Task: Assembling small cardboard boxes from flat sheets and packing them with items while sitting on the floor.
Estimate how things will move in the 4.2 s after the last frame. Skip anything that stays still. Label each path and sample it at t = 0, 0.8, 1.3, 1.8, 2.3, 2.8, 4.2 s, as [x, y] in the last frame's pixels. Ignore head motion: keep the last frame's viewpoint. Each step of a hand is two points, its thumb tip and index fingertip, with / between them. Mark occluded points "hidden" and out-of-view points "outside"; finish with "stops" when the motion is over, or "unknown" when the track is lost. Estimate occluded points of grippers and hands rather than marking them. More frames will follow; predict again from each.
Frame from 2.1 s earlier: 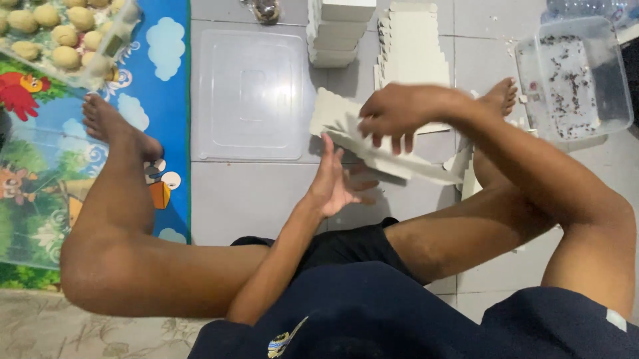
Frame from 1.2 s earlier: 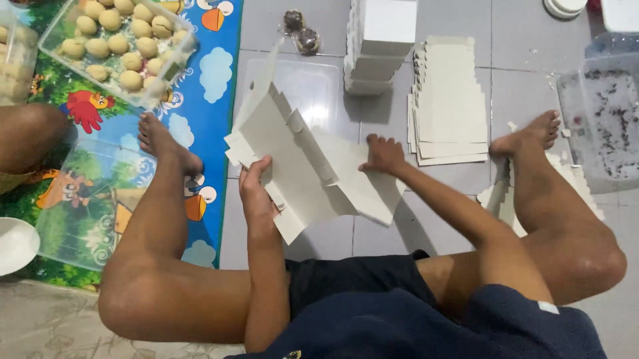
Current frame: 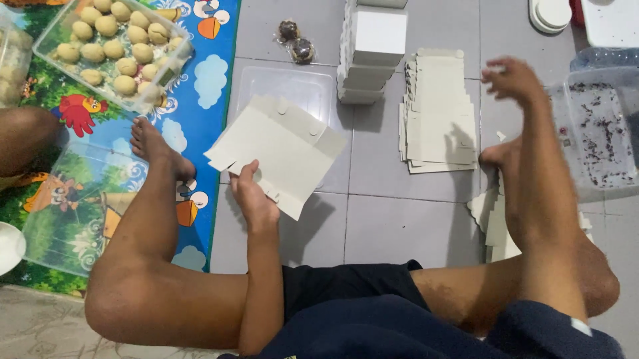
white die-cut cardboard box sheet: [277, 152] [292, 139] [310, 152] [306, 141] [323, 132] [310, 130] [328, 108]
left hand: [254, 167]/[244, 157] [216, 162]/[232, 141] [296, 160]/[285, 148] [289, 158]/[288, 144] [295, 147]/[302, 139] [286, 158]/[289, 143] [299, 147]/[290, 104]
right hand: [483, 75]/[488, 67] [341, 144]/[348, 159] [337, 155]/[362, 163] [346, 164]/[365, 169] [333, 197]/[351, 158] [340, 169]/[340, 130] [347, 142]/[369, 99]

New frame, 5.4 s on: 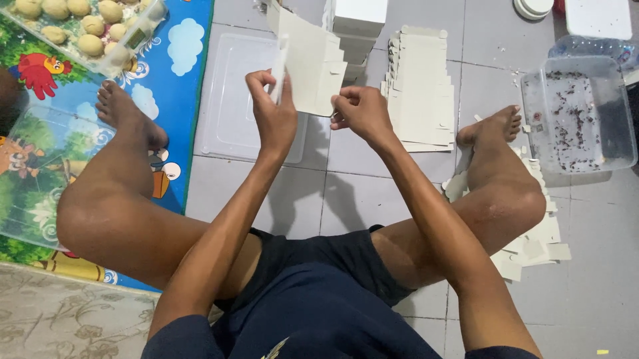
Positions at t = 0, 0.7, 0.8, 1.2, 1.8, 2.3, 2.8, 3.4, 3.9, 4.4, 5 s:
white die-cut cardboard box sheet: [308, 65] [321, 46] [324, 44] [367, 95] [273, 95] [281, 89] [313, 110] [304, 127] [279, 100] [311, 83] [261, 78]
left hand: [283, 75]/[274, 84] [333, 108]/[327, 94] [336, 111]/[329, 98] [307, 119]/[318, 109] [226, 69]/[226, 32] [246, 65]/[212, 40] [321, 108]/[329, 91] [304, 91]/[305, 90] [299, 100]/[297, 100] [312, 107]/[308, 118] [311, 95]/[313, 103]
right hand: [337, 103]/[334, 99] [339, 91]/[338, 88] [337, 93]/[337, 92] [334, 101]/[335, 92] [312, 123]/[320, 135] [308, 121]/[308, 138] [332, 101]/[330, 125] [337, 86]/[327, 102] [317, 104]/[312, 104] [342, 95]/[333, 70] [331, 90]/[332, 92]

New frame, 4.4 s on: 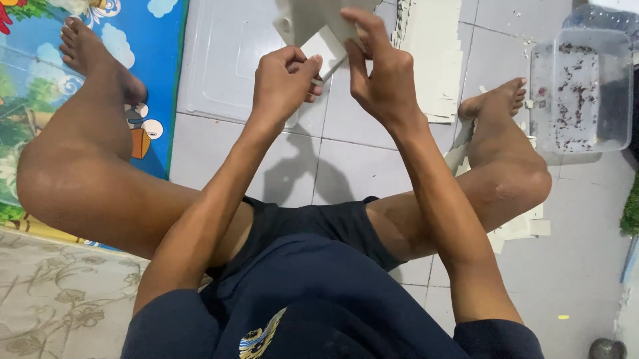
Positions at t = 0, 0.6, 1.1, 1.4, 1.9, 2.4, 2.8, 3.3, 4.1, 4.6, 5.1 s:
white die-cut cardboard box sheet: [319, 30] [260, 18] [261, 20] [264, 25] [270, 14] [308, 5] [290, 49] [330, 62] [321, 54] [333, 37] [331, 78]
left hand: [317, 61]/[313, 75] [319, 46]/[320, 56] [321, 42]/[321, 57] [324, 46]/[322, 55] [316, 40]/[314, 40] [321, 35]/[327, 37] [363, 129]/[359, 78] [307, 19]/[314, 23] [339, 47]/[329, 44] [332, 42]/[332, 29] [335, 48]/[335, 33]
right hand: [354, 48]/[350, 13] [343, 40]/[344, 42] [341, 36]/[343, 37] [339, 41]/[341, 45] [337, 44]/[335, 38] [329, 61]/[337, 57] [374, 18]/[372, 15] [329, 66]/[355, 28] [350, 35]/[355, 42] [340, 48]/[352, 53] [338, 61]/[339, 14]

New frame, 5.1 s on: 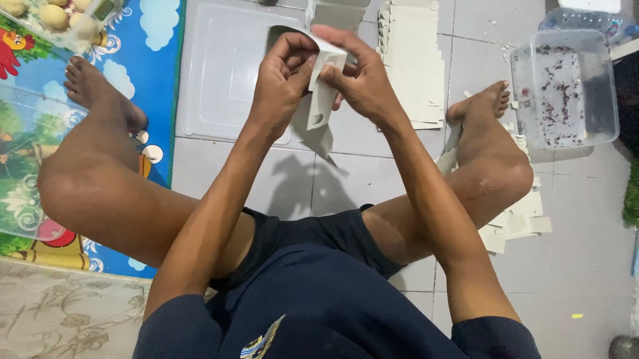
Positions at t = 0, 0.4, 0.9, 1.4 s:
white die-cut cardboard box sheet: [316, 90] [291, 115] [329, 23] [286, 34]
left hand: [317, 62]/[316, 49] [324, 76]/[334, 67] [305, 53]/[319, 78] [236, 38]/[244, 45]
right hand: [320, 73]/[318, 32] [319, 68]/[315, 48] [392, 21]/[404, 15] [330, 55]/[355, 28]

